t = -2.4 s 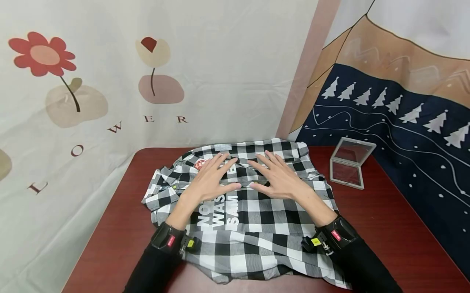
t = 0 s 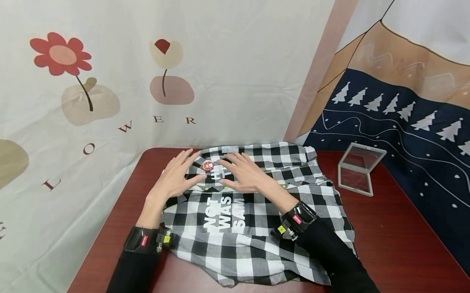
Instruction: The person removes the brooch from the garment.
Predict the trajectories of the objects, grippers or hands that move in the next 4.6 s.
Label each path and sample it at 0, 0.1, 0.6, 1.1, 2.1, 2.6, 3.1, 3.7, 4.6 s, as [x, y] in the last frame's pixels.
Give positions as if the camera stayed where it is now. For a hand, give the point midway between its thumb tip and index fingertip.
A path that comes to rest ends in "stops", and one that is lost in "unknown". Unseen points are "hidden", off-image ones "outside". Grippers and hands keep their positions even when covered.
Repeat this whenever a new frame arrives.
right hand: [219, 171] [218, 171] [213, 169] [210, 167] [206, 166] stops

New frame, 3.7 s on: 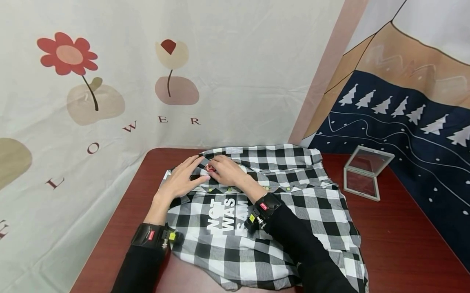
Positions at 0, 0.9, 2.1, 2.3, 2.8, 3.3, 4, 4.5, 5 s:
right hand: [209, 169] [208, 168] [209, 163] stops

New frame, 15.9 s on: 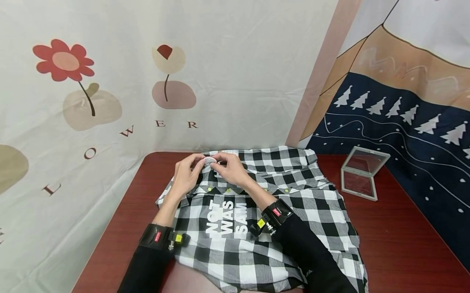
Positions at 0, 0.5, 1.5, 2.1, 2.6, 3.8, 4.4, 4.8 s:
left hand: [206, 159] [206, 159] [206, 159] [201, 162] [207, 168] [206, 168] stops

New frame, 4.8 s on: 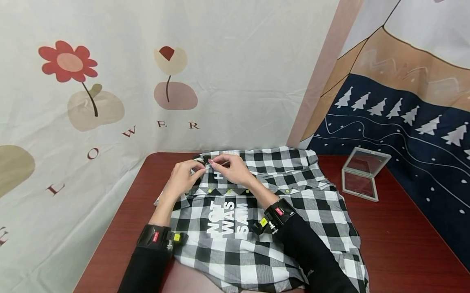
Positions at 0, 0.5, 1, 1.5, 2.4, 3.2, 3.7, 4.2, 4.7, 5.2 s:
round red and white brooch: [211, 161] [216, 160] [221, 159] [228, 158] [242, 158] [257, 158] [262, 157] [264, 159] [261, 165] [261, 168]
left hand: [205, 171] [204, 172] [204, 177] [210, 170] [223, 181] [226, 171] [245, 158] [254, 155] [256, 159] [258, 164]
right hand: [211, 164] [216, 163] [221, 161] [228, 161] [243, 161] [256, 161] [264, 160] [268, 161] [263, 165] [263, 165]

